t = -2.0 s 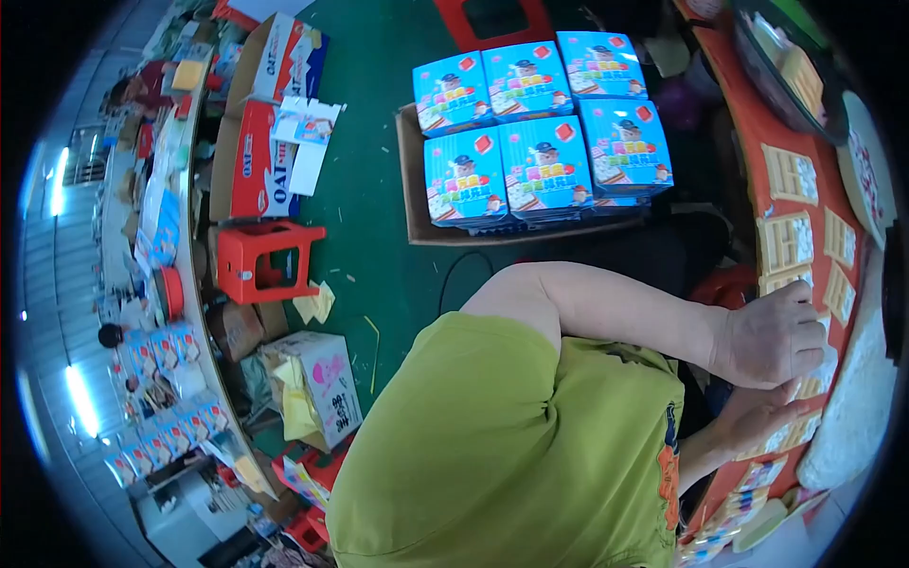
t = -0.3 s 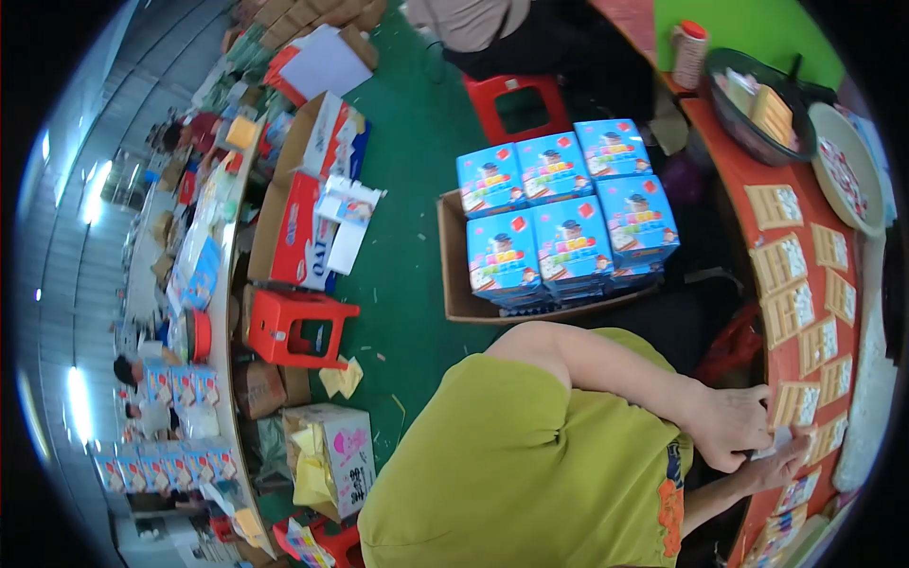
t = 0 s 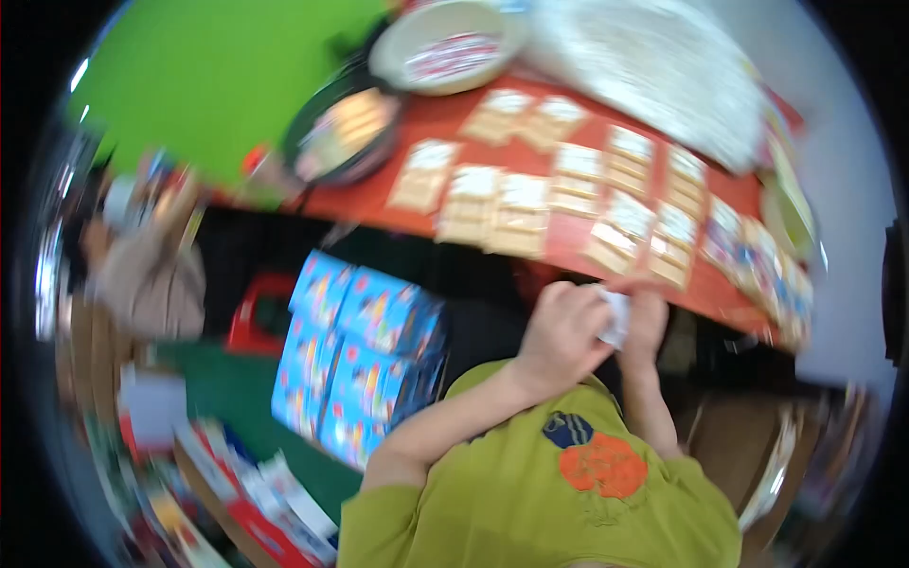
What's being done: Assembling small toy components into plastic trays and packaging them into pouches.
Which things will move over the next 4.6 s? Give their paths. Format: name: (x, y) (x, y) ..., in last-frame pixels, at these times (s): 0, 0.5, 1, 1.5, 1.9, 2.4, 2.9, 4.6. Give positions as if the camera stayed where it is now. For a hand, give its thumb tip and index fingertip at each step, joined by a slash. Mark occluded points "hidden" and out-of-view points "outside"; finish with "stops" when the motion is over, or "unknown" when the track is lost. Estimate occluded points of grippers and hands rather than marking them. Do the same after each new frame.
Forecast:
crumpled white tissue: (614, 318) (634, 259) (686, 308) (720, 330) (715, 296) (741, 316) (764, 320) hidden
left hand: (609, 334)/(610, 315) (621, 273)/(624, 254) (672, 325)/(684, 296) (697, 334)/(717, 330) (706, 295)/(711, 285) (721, 313)/(725, 304) (718, 322)/(730, 302) (310, 190)/(298, 190)
right hand: (638, 284)/(615, 286) (639, 309)/(658, 265) (697, 312)/(702, 295) (756, 342)/(712, 314) (791, 377)/(770, 307) (764, 364)/(751, 306) (771, 339)/(779, 327) (505, 138)/(494, 124)

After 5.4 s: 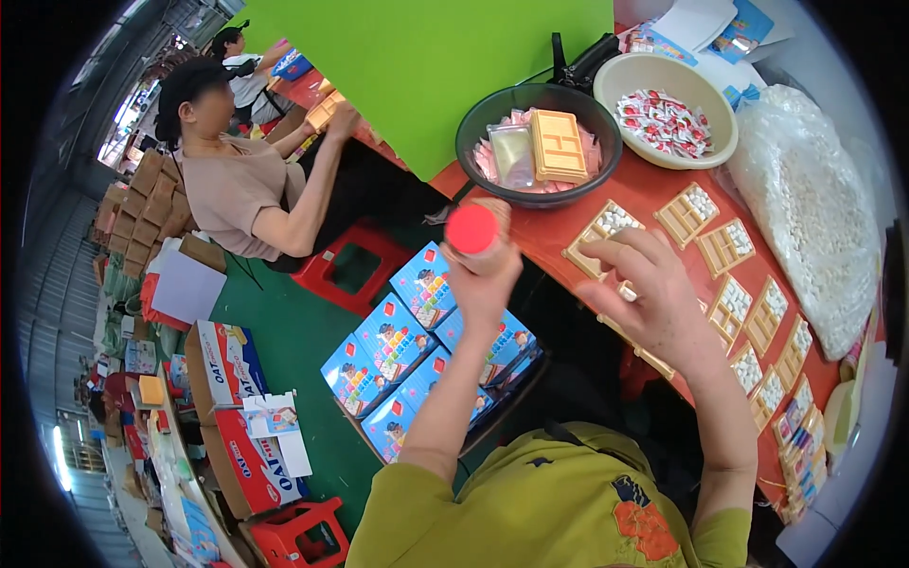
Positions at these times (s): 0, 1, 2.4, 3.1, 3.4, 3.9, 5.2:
flask in brown crocheted sleeve: (484, 250) (678, 525) outside outside hidden hidden hidden
red flask cap: (472, 230) outside hidden hidden hidden hidden hidden
left hand: (518, 245)/(476, 223) (638, 542)/(695, 516) outside/(762, 552) unknown
right hand: (585, 299)/(591, 250) outside (683, 404)/(671, 404) stops

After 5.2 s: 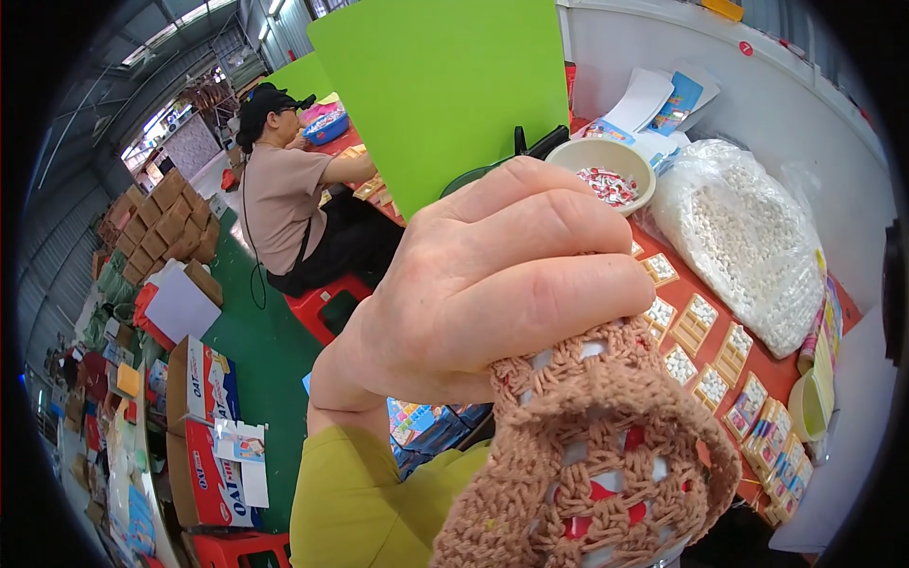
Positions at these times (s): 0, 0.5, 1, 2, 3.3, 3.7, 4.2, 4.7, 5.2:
flask in brown crocheted sleeve: (599, 447) (612, 460) (626, 477) (629, 474) (631, 495) (628, 486) (639, 485) (637, 495) (618, 502)
left hand: (622, 344)/(652, 277) (632, 330)/(675, 273) (643, 344)/(692, 293) (656, 368)/(706, 306) (665, 408)/(692, 342) (647, 395)/(693, 333) (679, 388)/(691, 315) (668, 371)/(727, 323) (654, 377)/(706, 316)

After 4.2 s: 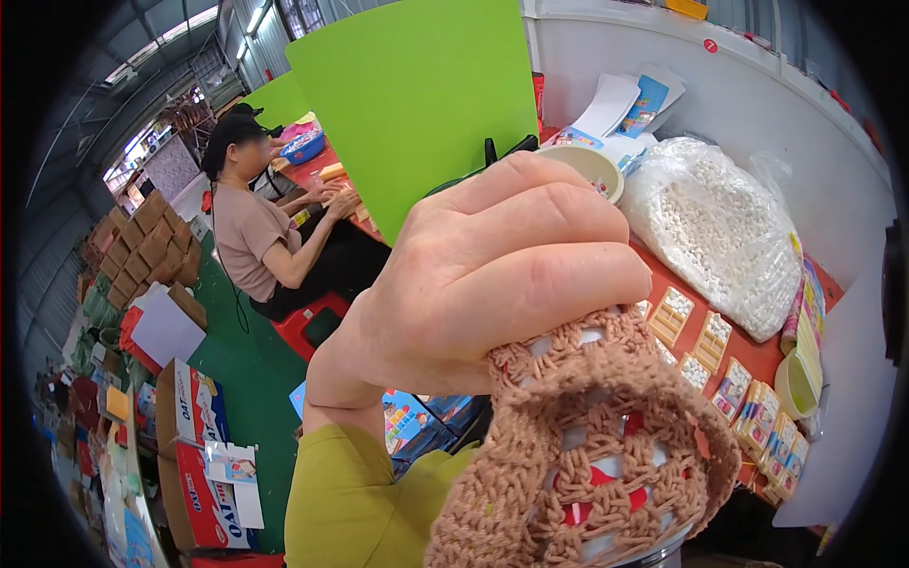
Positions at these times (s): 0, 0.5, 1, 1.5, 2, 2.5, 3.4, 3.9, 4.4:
flask in brown crocheted sleeve: (599, 437) (599, 446) (580, 448) (550, 426) (578, 365) (608, 416) (594, 424) (594, 410) (542, 379)
red flask cap: hidden hidden hidden hidden hidden (662, 425) (623, 408) (619, 381) (556, 347)
left hand: (627, 345)/(624, 274) (615, 331)/(653, 273) (598, 334)/(626, 264) (573, 341)/(576, 278) (558, 409)/(601, 353) (590, 459)/(619, 416) (574, 469)/(605, 441) (586, 452)/(598, 419) (555, 416)/(551, 380)
right hand: (636, 441)/(622, 441) (636, 441)/(621, 442) (636, 440)/(621, 441) (639, 445)/(624, 446) (638, 457)/(624, 457) (638, 475)/(673, 430) (608, 457)/(619, 407) (605, 427)/(635, 387) (544, 396)/(577, 354)

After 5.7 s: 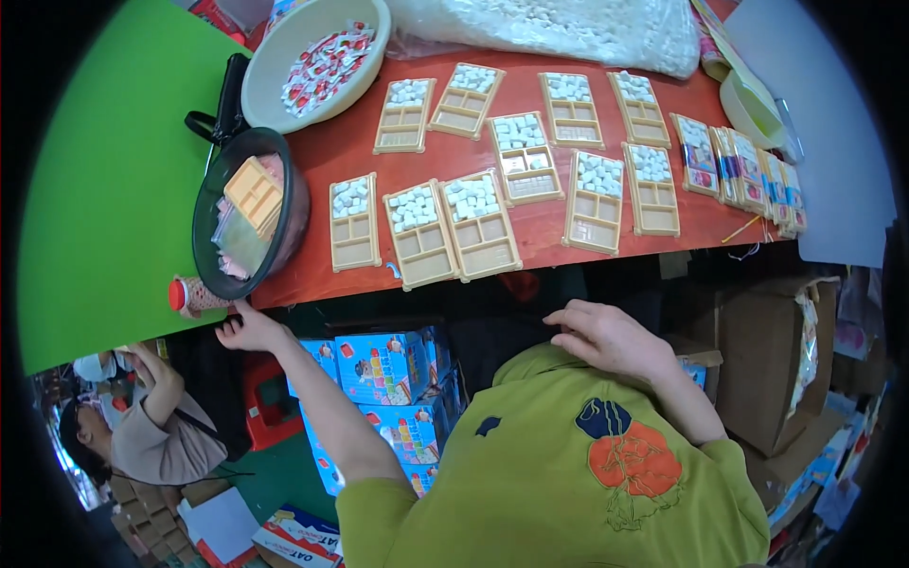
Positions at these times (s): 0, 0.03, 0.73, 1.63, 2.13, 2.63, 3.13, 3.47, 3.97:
pale bowl of neon green picks: (750, 108) (750, 108) (750, 108) (751, 110) (752, 79) (703, 172) (690, 308) (675, 310) (666, 306)
left hand: (231, 301)/(215, 320) (237, 310)/(222, 329) (564, 287)/(573, 274) (573, 258)/(595, 247) (617, 249)/(634, 238) (667, 200)/(632, 161) (657, 310)/(640, 270) (645, 316)/(626, 283) (633, 314)/(615, 278)
right hand: (555, 344)/(550, 325) (560, 342)/(555, 324) (601, 259)/(596, 243) (742, 116)/(748, 116) (752, 91)/(754, 95) (674, 250)/(674, 228) (695, 313)/(700, 308) (676, 321)/(680, 315) (662, 320)/(663, 309)

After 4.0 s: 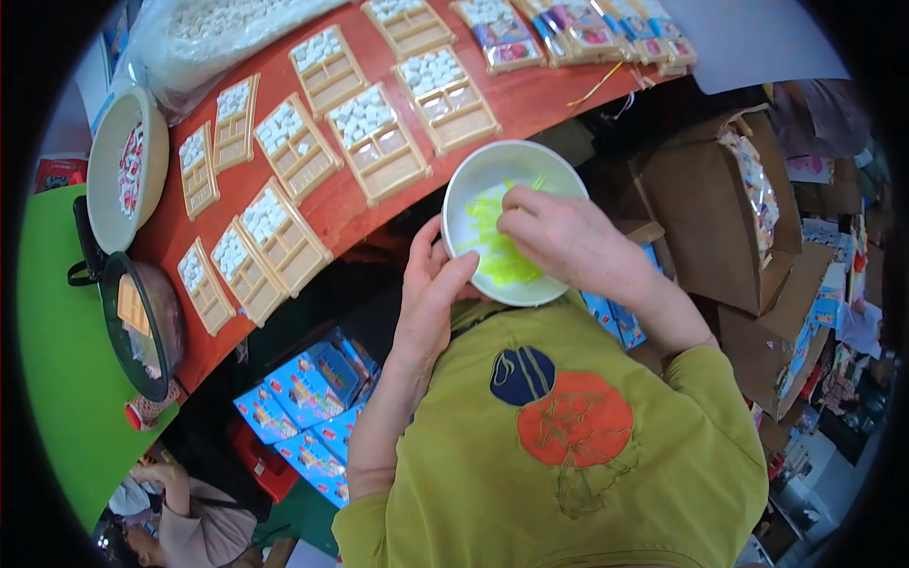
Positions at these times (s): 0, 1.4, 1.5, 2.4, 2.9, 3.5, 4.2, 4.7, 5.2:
pale bowl of neon green picks: (516, 223) (495, 234) (494, 234) (498, 243) (502, 241) (484, 255) (434, 285) (414, 289) (379, 312)
small neon green plastic pick: hidden hidden hidden hidden hidden (456, 133) (446, 140) (438, 147) (438, 147)
small neon green plastic pick: hidden hidden hidden hidden hidden hidden (395, 155) (380, 186) (380, 186)
left hand: (471, 251)/(451, 213) (459, 255)/(443, 222) (458, 255)/(442, 222) (468, 262)/(448, 226) (471, 260)/(450, 223) (447, 274)/(432, 239) (399, 315)/(394, 280) (389, 320)/(379, 282) (368, 348)/(353, 312)
right hand: (521, 239)/(514, 227) (493, 199)/(474, 202) (492, 205)/(472, 207) (506, 214)/(520, 205) (509, 237)/(513, 229) (472, 174)/(474, 160) (406, 149)/(405, 140) (420, 240)/(414, 220) (413, 308)/(413, 294)

